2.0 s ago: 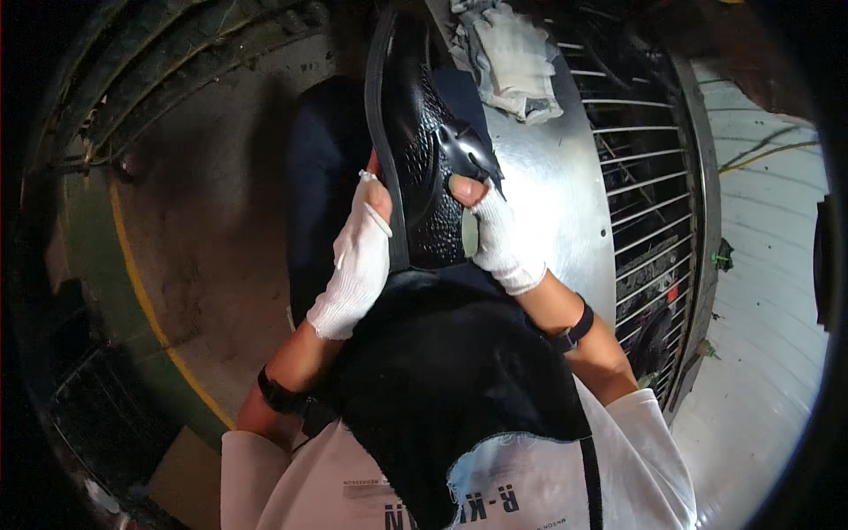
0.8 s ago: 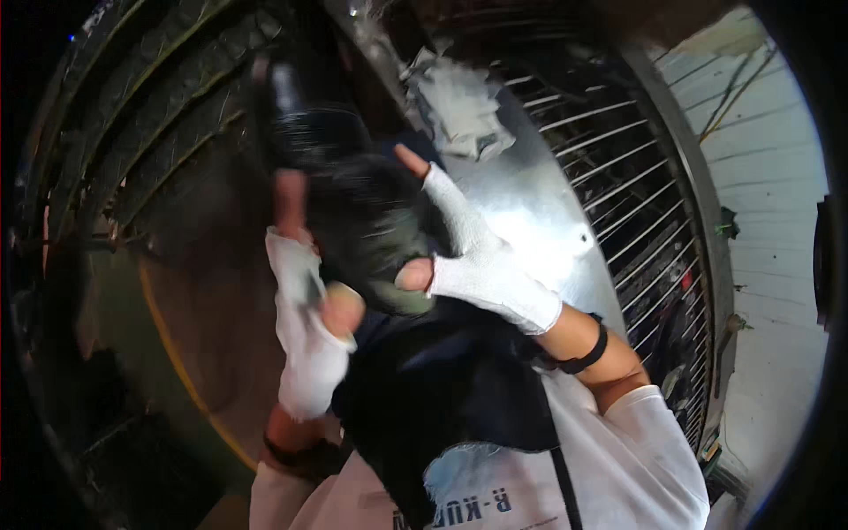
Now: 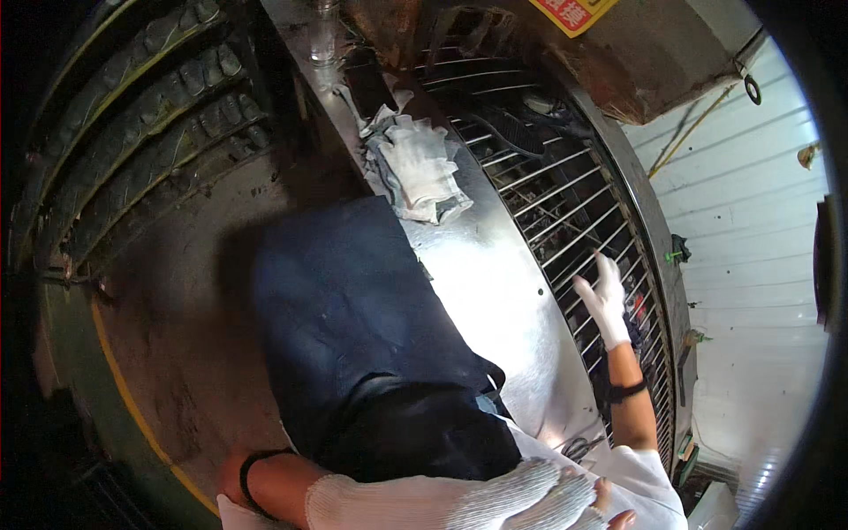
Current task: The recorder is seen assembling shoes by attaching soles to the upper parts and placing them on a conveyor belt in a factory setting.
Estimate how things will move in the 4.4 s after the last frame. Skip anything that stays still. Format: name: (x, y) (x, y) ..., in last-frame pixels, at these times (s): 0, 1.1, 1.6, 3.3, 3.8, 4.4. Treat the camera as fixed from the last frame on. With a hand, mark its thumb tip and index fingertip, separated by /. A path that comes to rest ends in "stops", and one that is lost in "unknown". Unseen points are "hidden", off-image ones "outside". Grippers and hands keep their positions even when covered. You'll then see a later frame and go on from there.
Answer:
black rubber sole: (509, 130) (449, 257) (369, 275) (359, 269) (317, 286) (273, 304)
black leather shoe upper on last: (556, 114) (556, 114) (556, 114) (347, 345) (410, 305) (342, 326)
left hand: (613, 502)/(604, 480) (450, 295)/(445, 260) (374, 304)/(379, 302) (297, 245)/(342, 212) (370, 238)/(355, 217) (244, 216)/(306, 186)
right hand: (580, 280)/(599, 252) (507, 165)/(484, 183) (549, 148)/(552, 134) (442, 349)/(401, 317) (443, 271)/(417, 294) (390, 288)/(356, 310)

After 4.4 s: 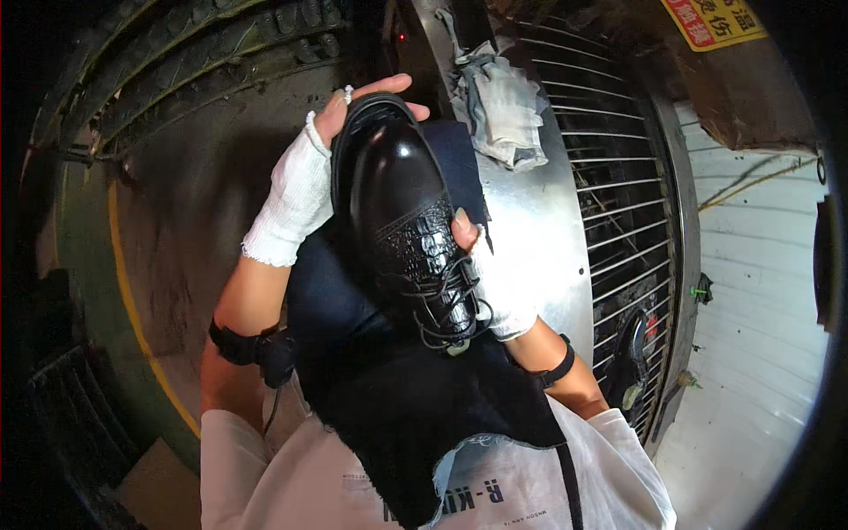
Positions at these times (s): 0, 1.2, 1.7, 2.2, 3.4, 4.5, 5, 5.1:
black rubber sole: (344, 179) (368, 174) (426, 218) (422, 241) (396, 346) (415, 240) (363, 159) (352, 159)
black leather shoe upper on last: (411, 225) (394, 266) (438, 259) (472, 248) (446, 347) (386, 274) (388, 273) (377, 285)
left hand: (333, 85)/(403, 80) (398, 297)/(365, 136) (301, 336)/(366, 175) (422, 220)/(431, 176) (406, 265)/(422, 287) (294, 185)/(391, 189) (326, 259)/(299, 192) (349, 278)/(290, 187)
right hand: (457, 208)/(410, 223) (439, 256)/(406, 275) (545, 232)/(522, 206) (453, 290)/(460, 191) (427, 402)/(444, 295) (428, 296)/(432, 289) (371, 295)/(402, 160) (393, 302)/(401, 204)

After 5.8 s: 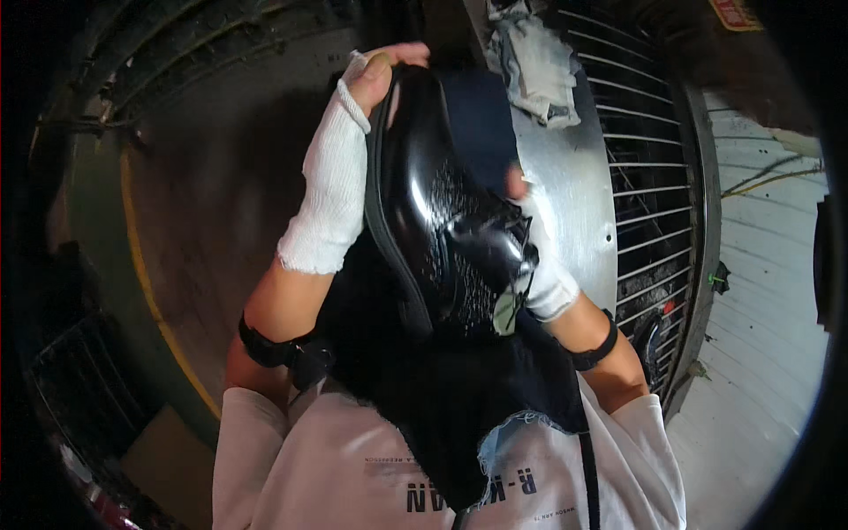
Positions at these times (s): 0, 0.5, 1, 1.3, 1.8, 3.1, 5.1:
black rubber sole: (380, 219) (397, 151) (377, 119) (573, 182) (626, 298) (642, 320) (642, 320)
black leather shoe upper on last: (448, 212) (444, 152) (432, 131) (626, 196) (649, 308) (657, 334) (657, 334)
left hand: (385, 78)/(418, 59) (390, 147)/(390, 123) (379, 175)/(385, 155) (453, 149)/(467, 158) (450, 152)/(459, 162) (441, 182)/(438, 183) (452, 204)/(441, 189)
right hand: (520, 178)/(455, 185) (502, 139)/(454, 134) (480, 124)/(450, 124) (631, 194)/(603, 185) (656, 312)/(663, 311) (623, 168)/(600, 148) (599, 147)/(579, 142)

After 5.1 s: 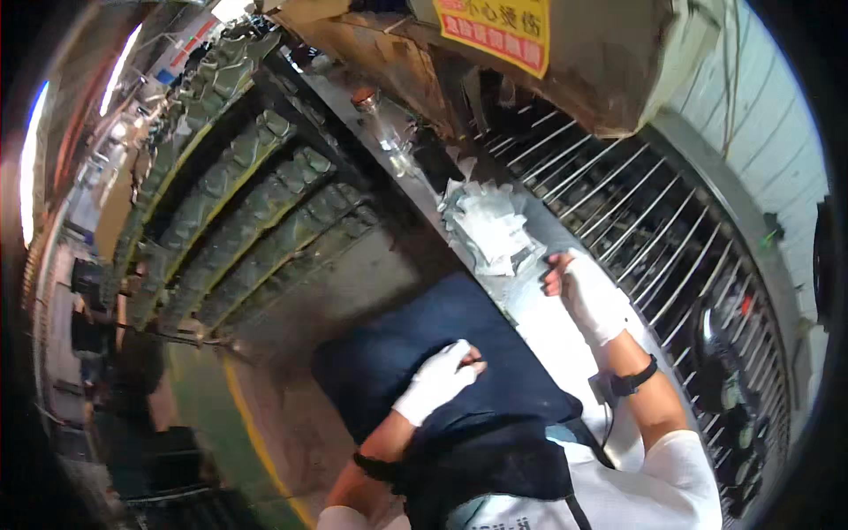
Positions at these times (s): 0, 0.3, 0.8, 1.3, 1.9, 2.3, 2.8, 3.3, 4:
left hand: (481, 366)/(470, 358) (444, 355)/(441, 360) (453, 344)/(451, 347) (443, 348)/(449, 350) (447, 349)/(439, 345) (454, 350)/(449, 356) (450, 338)/(449, 346) stops
right hand: (568, 255)/(554, 261) (457, 200)/(469, 202) (468, 221)/(480, 216) (467, 224)/(482, 226) (463, 223)/(475, 227) (471, 221)/(487, 220) (473, 211)/(488, 210) stops

